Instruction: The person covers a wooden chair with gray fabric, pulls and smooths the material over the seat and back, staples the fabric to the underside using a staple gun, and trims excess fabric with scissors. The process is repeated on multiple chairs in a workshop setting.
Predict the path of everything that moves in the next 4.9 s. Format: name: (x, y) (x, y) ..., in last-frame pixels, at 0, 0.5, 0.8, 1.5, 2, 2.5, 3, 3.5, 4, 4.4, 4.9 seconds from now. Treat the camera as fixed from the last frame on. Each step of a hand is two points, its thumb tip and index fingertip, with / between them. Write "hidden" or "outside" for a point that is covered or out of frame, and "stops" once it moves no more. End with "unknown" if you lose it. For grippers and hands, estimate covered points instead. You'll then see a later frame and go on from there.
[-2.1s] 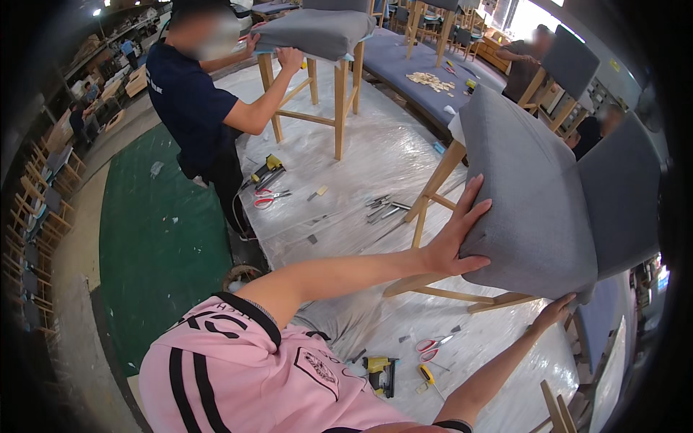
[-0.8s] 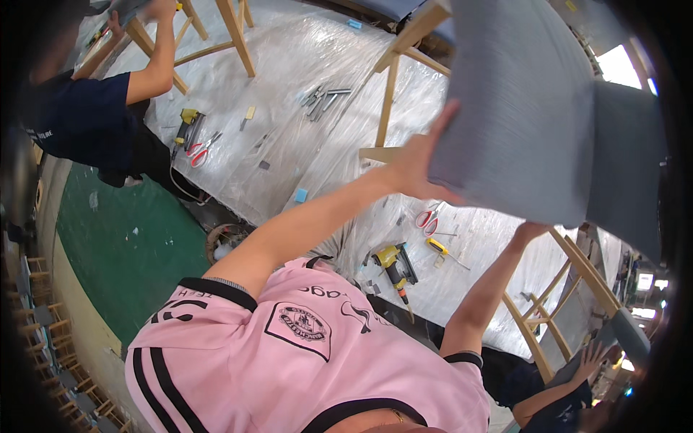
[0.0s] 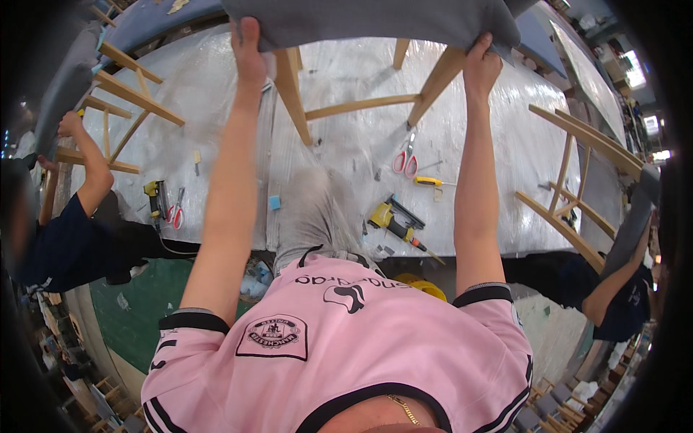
wooden chair with gray fabric cover: (374, 22) (366, 3) outside (408, 14) outside outside outside outside outside (397, 15) (376, 2)
left hand: (236, 25)/(252, 8) (279, 35)/(248, 22) (290, 21)/outside (436, 13)/outside (469, 15)/outside (478, 17)/outside (283, 31)/outside (456, 24)/outside (376, 19)/outside (369, 30)/outside (496, 29)/outside
right hand: (481, 36)/(471, 51) (489, 37)/(481, 54) (492, 41)/(480, 53) (473, 40)/(459, 52) (474, 38)/(465, 32) (473, 35)/(480, 27) (478, 47)/(483, 37) (485, 46)/(488, 40) (495, 42)/(499, 36) (490, 49)/(490, 44) (491, 49)/(486, 42)

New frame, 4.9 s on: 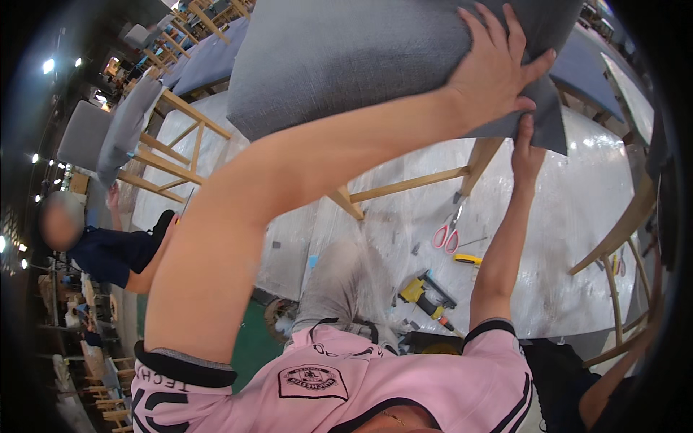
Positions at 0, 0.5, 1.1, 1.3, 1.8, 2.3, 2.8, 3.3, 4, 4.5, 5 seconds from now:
wooden chair with gray fabric cover: (390, 76) (410, 91) (405, 14) (412, 17) (413, 6) (383, 11) (383, 4) (382, 5) (390, 19) (387, 11) (392, 13)
yellow and black staple gun: (427, 296) (427, 296) (427, 296) (427, 296) (427, 296) (427, 296) (429, 296) (473, 255) (453, 106) (448, 87) (461, 141)
left hand: (522, 93)/(541, 43) (397, 86)/(416, 45) (411, 26)/outside (403, 25)/outside (401, 23)/outside (413, 16)/outside (420, 18)/outside (419, 18)/outside (411, 22)/outside (410, 16)/outside (412, 29)/outside
right hand: (527, 117)/(524, 105) (523, 112)/(521, 105) (501, 35)/(502, 46) (499, 34)/(500, 52) (497, 34)/(498, 49) (397, 304)/(392, 303) (430, 285)/(418, 290) (470, 251)/(468, 237) (418, 107)/(436, 82) (422, 99)/(433, 72) (431, 145)/(449, 119)

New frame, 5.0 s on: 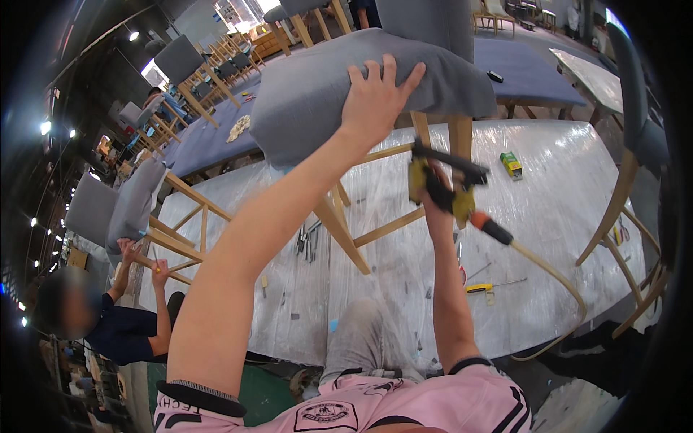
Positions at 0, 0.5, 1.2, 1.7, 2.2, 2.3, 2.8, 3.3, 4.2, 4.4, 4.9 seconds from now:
wooden chair with gray fabric cover: (368, 92) (375, 122) (394, 133) (380, 130) (378, 131) (370, 131) (311, 126) (359, 114) (337, 118) (361, 149) (370, 145)
yellow and black staple gun: (442, 184) (440, 337) (431, 339) stops
left hand: (385, 102)/(417, 67) (442, 121)/(463, 91) (366, 94)/(353, 74) (312, 63)/(305, 70) (292, 70)/(284, 78) (282, 76)/(278, 82) (231, 114)/(232, 113) (274, 118)/(280, 119) (230, 104)/(221, 99) (276, 141)/(280, 135) (293, 217)/(299, 200)
right hand: (419, 195)/(428, 170) (428, 337)/(423, 333) (418, 340)/(420, 346) (448, 215)/(467, 186) (349, 205)/(393, 157) (334, 218)/(372, 168) (297, 205)/(305, 149) (426, 109)/(441, 81) (447, 120)/(445, 123) (463, 148)/(459, 145) (442, 256)/(445, 253)

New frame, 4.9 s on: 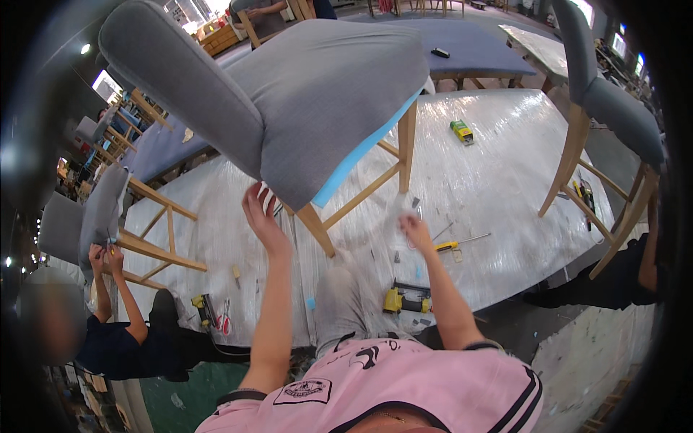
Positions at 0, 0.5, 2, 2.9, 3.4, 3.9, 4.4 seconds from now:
wooden chair with gray fabric cover: (325, 114) (329, 111) (350, 108) (360, 109) (337, 111) (325, 114) (314, 119)
left hand: (258, 187)/(262, 173) (302, 185)/(289, 182) (327, 197)/(274, 182) (303, 187)/(300, 190) (298, 189)/(286, 183) (292, 187)/(283, 183) (279, 190)/(275, 191)
right hand: (406, 219)/(408, 216) (427, 302)/(426, 301) (363, 145)/(349, 158) (367, 43)/(381, 30) (276, 112)/(281, 83) (340, 106)/(340, 68) (333, 92)/(335, 74)

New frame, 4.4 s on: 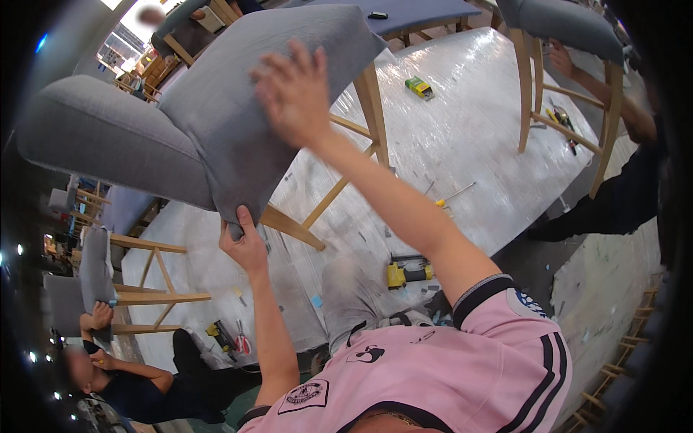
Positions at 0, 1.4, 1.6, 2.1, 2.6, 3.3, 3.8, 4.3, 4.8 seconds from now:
wooden chair with gray fabric cover: (260, 119) (267, 110) (265, 107) (255, 123) (250, 137) (262, 116) (249, 113) (215, 94) (220, 63)
left hand: (243, 203)/(242, 204) (250, 204)/(247, 200) (251, 205)/(247, 201) (255, 202)/(252, 196) (248, 207)/(241, 200) (242, 207)/(243, 202) (207, 196)/(215, 205) (172, 160)/(182, 177) (204, 94)/(176, 64)
right hand: (267, 88)/(263, 69) (389, 43)/(388, 57) (363, 5)/(369, 2) (210, 147)/(214, 106) (242, 111)/(234, 87) (320, 115)/(330, 107) (276, 117)/(270, 140) (235, 90)/(237, 111) (220, 86)/(222, 106)

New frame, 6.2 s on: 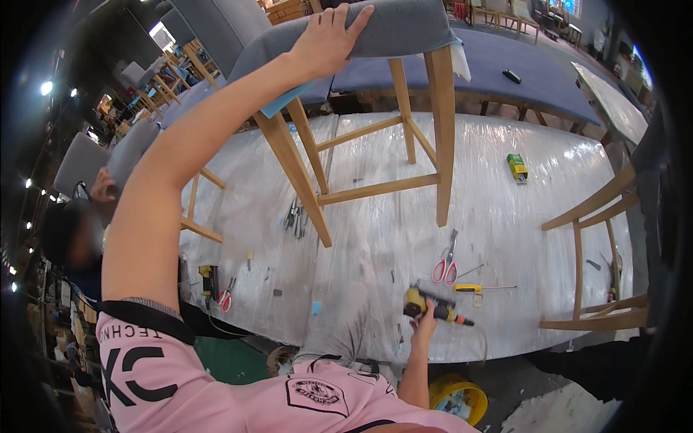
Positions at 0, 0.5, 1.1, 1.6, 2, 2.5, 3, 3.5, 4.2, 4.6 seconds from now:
wooden chair with gray fabric cover: (330, 49) (339, 50) (345, 54) (351, 93) (349, 100) (322, 128) (399, 142) (314, 121) (348, 201) (337, 179)
yellow and black staple gun: (430, 305) (379, 142) (370, 118) (436, 299) (432, 324) (421, 325) stops
left hand: (348, 55)/(374, 10) (349, 57)/(380, 13) (345, 59)/(385, 19) (401, 120)/(430, 88) (377, 114)/(385, 76) (138, 12)/(87, 16) unknown
right hand: (428, 300)/(423, 306) (368, 154)/(379, 142) (351, 136)/(365, 124) (423, 296)/(432, 291) (418, 319)/(418, 316) (442, 271)/(438, 267) (524, 192)/(522, 164) (439, 175)/(418, 172) (413, 279)/(393, 266) (517, 131)/(512, 124)

